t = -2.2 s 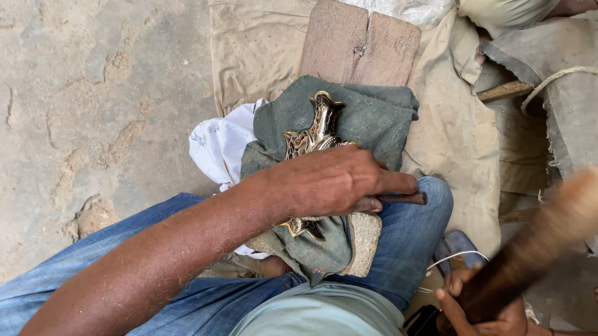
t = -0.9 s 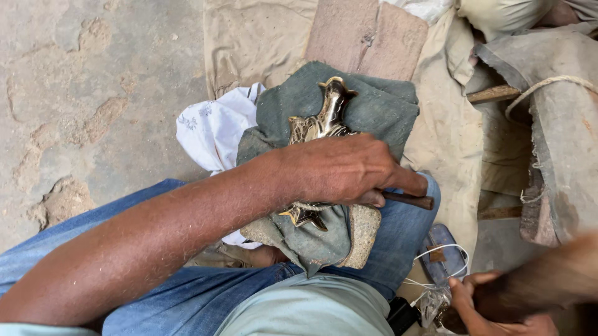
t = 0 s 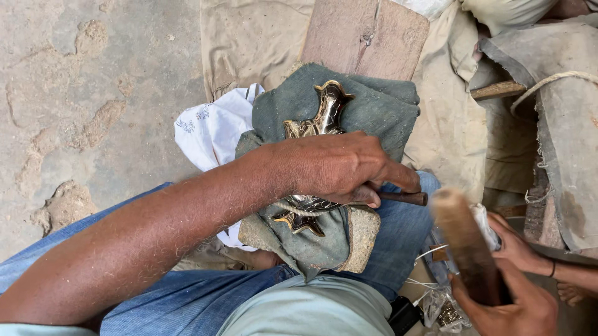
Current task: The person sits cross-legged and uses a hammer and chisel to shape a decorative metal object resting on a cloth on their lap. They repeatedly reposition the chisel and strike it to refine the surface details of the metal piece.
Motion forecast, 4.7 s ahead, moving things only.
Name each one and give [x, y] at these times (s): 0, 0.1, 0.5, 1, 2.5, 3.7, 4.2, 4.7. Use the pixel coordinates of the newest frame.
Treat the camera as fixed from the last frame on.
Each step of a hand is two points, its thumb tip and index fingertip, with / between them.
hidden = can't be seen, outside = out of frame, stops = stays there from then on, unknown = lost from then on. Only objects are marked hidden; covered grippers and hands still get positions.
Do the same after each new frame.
wooden mallet stick: [469, 250] [532, 273] [477, 243] [528, 242] [389, 236] [386, 227] [469, 202] [472, 133]
small metal chisel: [400, 197] [401, 196] [396, 193] [393, 189] [256, 207] [206, 105] [357, 103] [364, 97]
left hand: [385, 213]/[433, 185] [373, 208]/[415, 182] [377, 209]/[415, 184] [375, 207]/[413, 178] [261, 221]/[270, 196] [210, 127]/[220, 111] [359, 131]/[349, 109] [363, 127]/[363, 84]
right hand: [465, 277]/[476, 272] [463, 273]/[472, 272] [467, 277]/[485, 264] [462, 275]/[476, 260] [370, 252]/[377, 244] [367, 250]/[373, 243] [415, 247]/[431, 225] [474, 190]/[490, 176]

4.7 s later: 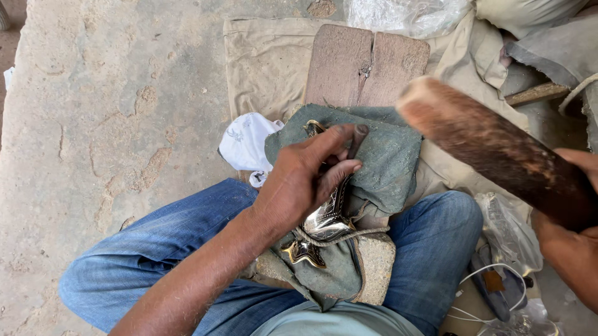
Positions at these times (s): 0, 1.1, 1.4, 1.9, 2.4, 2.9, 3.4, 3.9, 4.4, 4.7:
wooden mallet stick: [505, 154] [469, 146] [453, 142] [484, 130] [453, 154] [512, 124] [461, 155] [450, 150] [485, 124] [447, 156]
small metal chisel: [355, 144] [356, 149] [347, 147] [350, 152] [352, 156] [345, 160] [350, 158] [345, 155] [342, 161] [343, 165]
left hand: [357, 169]/[353, 133] [354, 171]/[353, 137] [350, 171]/[349, 138] [351, 172]/[351, 138] [350, 177]/[350, 148] [348, 177]/[343, 151] [348, 179]/[346, 151] [349, 179]/[347, 146] [348, 181]/[344, 151] [348, 181]/[342, 155]
right hand: [518, 215]/[533, 199] [512, 197]/[503, 148] [515, 196]/[499, 151] [502, 186]/[495, 149] [492, 193]/[488, 147] [503, 200]/[499, 151] [497, 193]/[498, 158] [508, 204]/[494, 161] [498, 206]/[493, 160] [498, 202]/[493, 156]

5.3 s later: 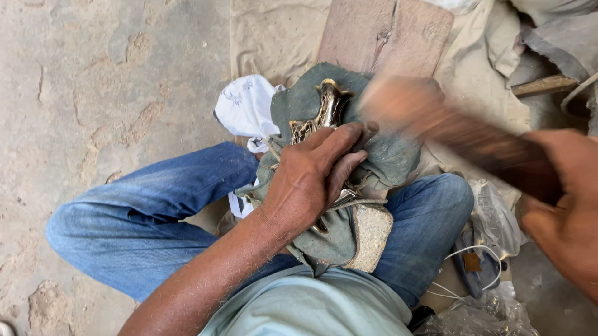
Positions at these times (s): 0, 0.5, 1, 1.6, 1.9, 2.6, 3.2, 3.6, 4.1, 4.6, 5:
wooden mallet stick: [472, 140] [467, 136] [541, 106] [583, 148] [464, 152] [461, 163] [461, 230] [548, 277] [580, 305] [561, 261] outside
small metal chisel: [364, 136] [359, 139] [362, 145] [359, 144] [351, 153] [315, 166] [288, 175] [397, 180] [402, 190] [407, 192] [395, 189]
left hand: [361, 158]/[362, 126] [359, 160]/[361, 132] [358, 163]/[361, 138] [356, 165]/[357, 139] [355, 167]/[352, 144] [353, 179]/[354, 155] [300, 195]/[296, 178] [382, 195]/[409, 161] [387, 205]/[424, 181] [383, 204]/[410, 180] [380, 205]/[409, 179]
right hand: [510, 179]/[514, 137] [507, 175]/[510, 137] [509, 191]/[508, 145] [524, 182]/[532, 149] [520, 193]/[521, 150] [517, 196]/[515, 172] [427, 253]/[440, 231] [457, 297]/[496, 258] [492, 302]/[521, 296] [502, 291]/[533, 285] [512, 293]/[536, 298]

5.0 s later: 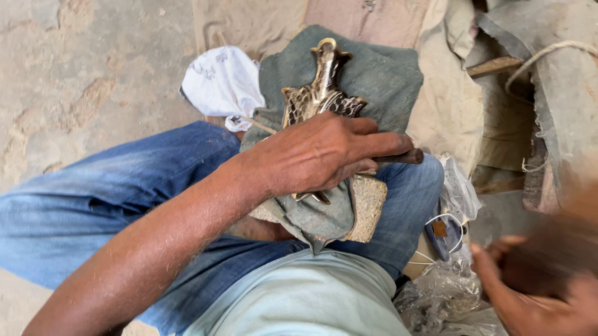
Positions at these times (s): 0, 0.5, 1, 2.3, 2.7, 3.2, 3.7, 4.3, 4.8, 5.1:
wooden mallet stick: [556, 252] [551, 261] [515, 210] [464, 207] [503, 207] [477, 209] [466, 209] [410, 233] [405, 226] [410, 224]
small metal chisel: [398, 157] [394, 160] [398, 162] [380, 166] [385, 166] [378, 173] [366, 184] [331, 182] [273, 148] [260, 152]
left hand: [382, 174]/[413, 145] [378, 174]/[406, 148] [370, 171]/[396, 148] [366, 178]/[387, 151] [364, 180]/[385, 154] [350, 181]/[385, 159] [332, 188]/[371, 169] [334, 194]/[340, 166] [286, 170]/[273, 140] [282, 172]/[271, 146]
right hand: [481, 255]/[501, 257] [474, 240]/[502, 238] [477, 243]/[500, 228] [478, 234]/[505, 217] [480, 237]/[505, 224] [477, 231]/[495, 217] [493, 219]/[511, 215] [381, 239]/[393, 230] [380, 233]/[401, 217] [386, 232]/[401, 218]

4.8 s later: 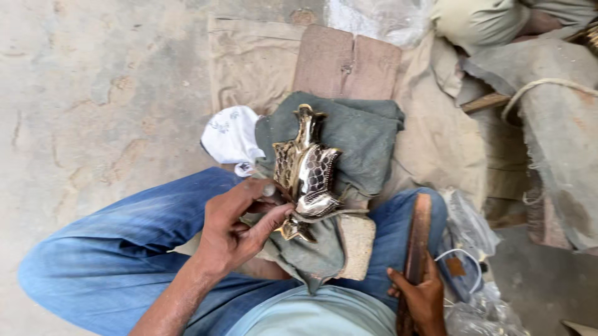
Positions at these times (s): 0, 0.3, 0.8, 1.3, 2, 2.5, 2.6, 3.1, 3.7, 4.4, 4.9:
wooden mallet stick: [415, 261] [420, 259] [420, 257] [414, 253] [417, 253] [426, 256] [428, 256] [496, 270] [454, 244] [533, 268] [486, 241]
small metal chisel: [273, 194] [262, 198] hidden hidden [292, 166] [317, 174] [314, 185] [352, 207] [358, 215] [356, 213] [350, 214]
engraved brass vase: [305, 174] [305, 174] [308, 173] [315, 159] [303, 161] stops
thin rope loop: [313, 219] [313, 219] [313, 219] [298, 177] [301, 157] stops
left hand: [285, 212]/[273, 188] [282, 215]/[271, 193] [281, 224]/[297, 197] [306, 223]/[332, 191] [299, 187]/[296, 160] [318, 202]/[320, 170] [321, 210]/[326, 181] [327, 214]/[355, 194] [324, 215]/[361, 202] [323, 214]/[359, 203] [319, 213]/[354, 202]
right hand: [391, 270]/[410, 253] [397, 269]/[410, 254] [396, 266]/[410, 249] [390, 261]/[403, 245] [393, 263]/[405, 252] [402, 268]/[415, 255] [401, 268]/[412, 253] [436, 289]/[452, 253] [460, 273]/[483, 256] [461, 257]/[488, 255] [470, 255]/[493, 253]

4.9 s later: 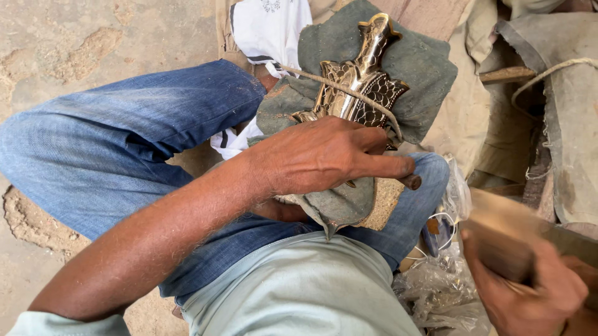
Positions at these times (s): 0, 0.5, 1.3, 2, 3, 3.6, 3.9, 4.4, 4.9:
wooden mallet stick: [503, 238] [504, 244] [539, 239] [529, 242] [529, 198] [468, 185] [445, 197] [440, 169] [530, 169]
small metal chisel: [406, 179] [393, 183] [380, 164] [387, 165] [352, 142] [358, 162] [354, 168] [343, 154] [317, 121]
left hand: [366, 170]/[416, 168] [352, 173]/[404, 172] [367, 180]/[383, 152] [351, 173]/[387, 150] [353, 167]/[355, 134] [339, 177]/[361, 150] [331, 176]/[357, 153] [337, 166]/[345, 141] [326, 147]/[318, 109]
right hand: [481, 247]/[505, 250] [465, 237]/[491, 225] [483, 253]/[517, 236] [462, 259]/[497, 237] [453, 232]/[467, 223] [498, 216]/[519, 187] [491, 221]/[495, 188] [505, 199]/[512, 161] [458, 191]/[478, 172]

